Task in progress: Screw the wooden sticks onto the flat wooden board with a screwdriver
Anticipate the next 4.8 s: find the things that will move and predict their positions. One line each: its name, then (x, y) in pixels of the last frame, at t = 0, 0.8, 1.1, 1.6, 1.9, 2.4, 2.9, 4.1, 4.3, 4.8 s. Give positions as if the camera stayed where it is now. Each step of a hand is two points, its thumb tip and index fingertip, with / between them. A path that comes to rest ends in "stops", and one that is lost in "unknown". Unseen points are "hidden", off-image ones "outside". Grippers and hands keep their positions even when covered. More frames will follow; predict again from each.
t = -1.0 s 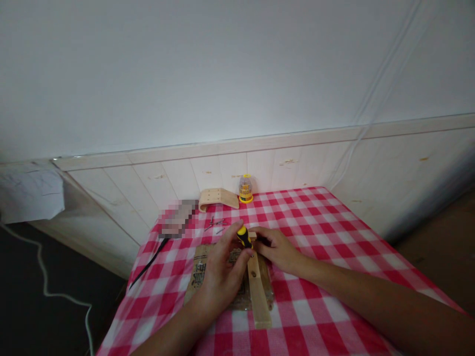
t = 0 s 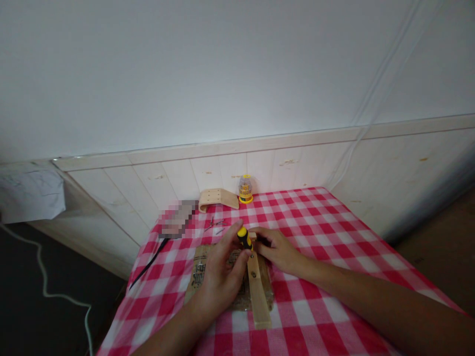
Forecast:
left hand: (244, 250)/(236, 223) (242, 250)/(228, 220) (246, 257)/(235, 225) (250, 256)/(240, 231) (248, 257)/(241, 232) (248, 256)/(240, 227) (248, 257)/(241, 226) (248, 249)/(248, 240) (245, 247)/(238, 223) (243, 246)/(240, 224)

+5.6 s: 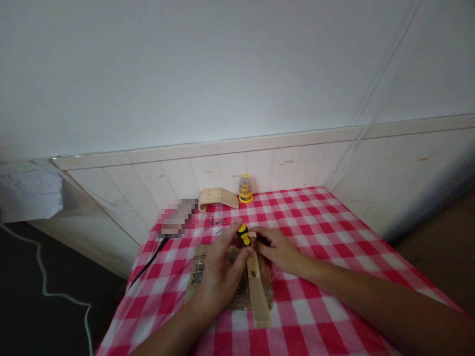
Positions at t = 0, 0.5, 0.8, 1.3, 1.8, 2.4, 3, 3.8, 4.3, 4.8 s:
yellow and black screwdriver: (244, 235) (245, 235) (245, 235) (238, 239) (240, 244) (242, 250) (246, 248) (246, 244) (242, 245) (245, 235)
wooden stick and board assembly: (256, 282) (256, 282) (255, 282) (255, 285) (255, 287) (256, 287) (256, 284) (260, 283) (256, 285) (254, 269)
left hand: (245, 247)/(238, 221) (245, 246)/(236, 216) (244, 247)/(238, 219) (241, 248)/(225, 217) (242, 256)/(232, 225) (247, 259)/(236, 238) (245, 262)/(240, 231) (247, 254)/(240, 223) (243, 256)/(234, 225) (248, 243)/(241, 219)
right hand: (249, 243)/(244, 241) (249, 242)/(243, 240) (250, 243)/(242, 238) (252, 243)/(244, 242) (251, 243)/(244, 243) (251, 244)/(246, 246) (251, 242)/(243, 239) (250, 241)/(244, 238) (252, 243)/(243, 237) (255, 230)/(248, 225)

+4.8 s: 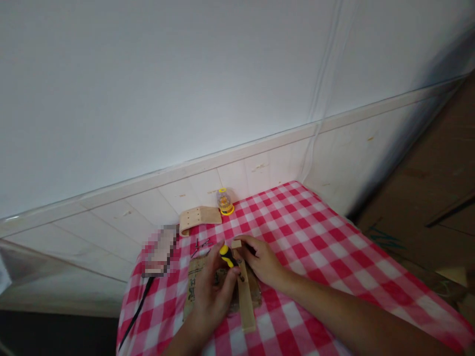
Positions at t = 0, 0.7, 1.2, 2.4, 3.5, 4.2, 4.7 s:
left hand: (232, 265)/(222, 241) (233, 271)/(227, 246) (232, 266)/(229, 245) (229, 257)/(235, 251) (230, 262)/(227, 241) (230, 259)/(232, 252) (228, 263)/(227, 258)

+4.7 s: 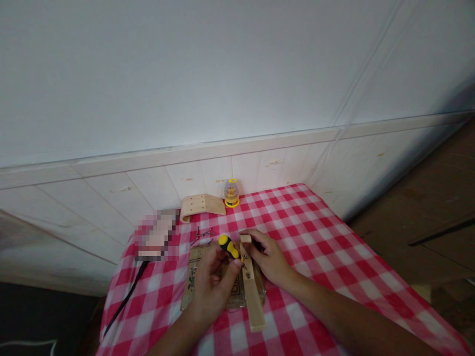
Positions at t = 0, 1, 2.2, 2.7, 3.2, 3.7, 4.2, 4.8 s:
yellow and black screwdriver: (229, 247) (240, 252) (230, 244) (233, 247) (239, 247) stops
left hand: (239, 257)/(236, 251) (244, 260)/(244, 262) (236, 250)/(218, 225) (237, 250)/(225, 228) (238, 257)/(238, 238) (237, 255)/(233, 241) (237, 258)/(235, 239) (238, 255)/(232, 235)

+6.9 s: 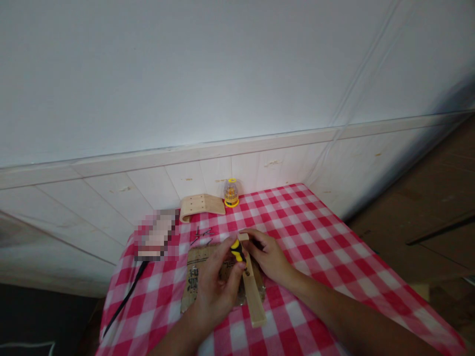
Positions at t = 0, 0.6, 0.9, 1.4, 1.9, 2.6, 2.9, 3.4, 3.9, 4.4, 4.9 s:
yellow and black screwdriver: (237, 251) (230, 243) (233, 244) (235, 244) (237, 246) (237, 246) (238, 244) (237, 247) (237, 245) (234, 252) (236, 254)
left hand: (238, 261)/(233, 237) (232, 247)/(217, 224) (232, 249)/(222, 229) (235, 251)/(230, 232) (233, 253)/(233, 237) (234, 253)/(237, 238) (233, 252)/(235, 237) (236, 252)/(237, 240) (235, 252)/(234, 238) (236, 257)/(228, 238) (242, 258)/(234, 241)

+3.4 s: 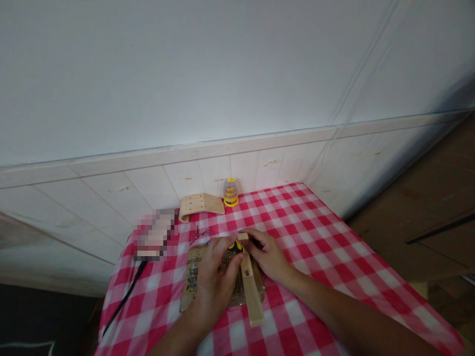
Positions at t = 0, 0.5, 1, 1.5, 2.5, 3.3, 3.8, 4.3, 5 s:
left hand: (235, 251)/(236, 240) (234, 252)/(234, 238) (236, 257)/(228, 237) (241, 258)/(233, 240) (238, 260)/(235, 240) (234, 252)/(222, 229) (232, 249)/(222, 233) (233, 255)/(234, 237) (233, 251)/(235, 240)

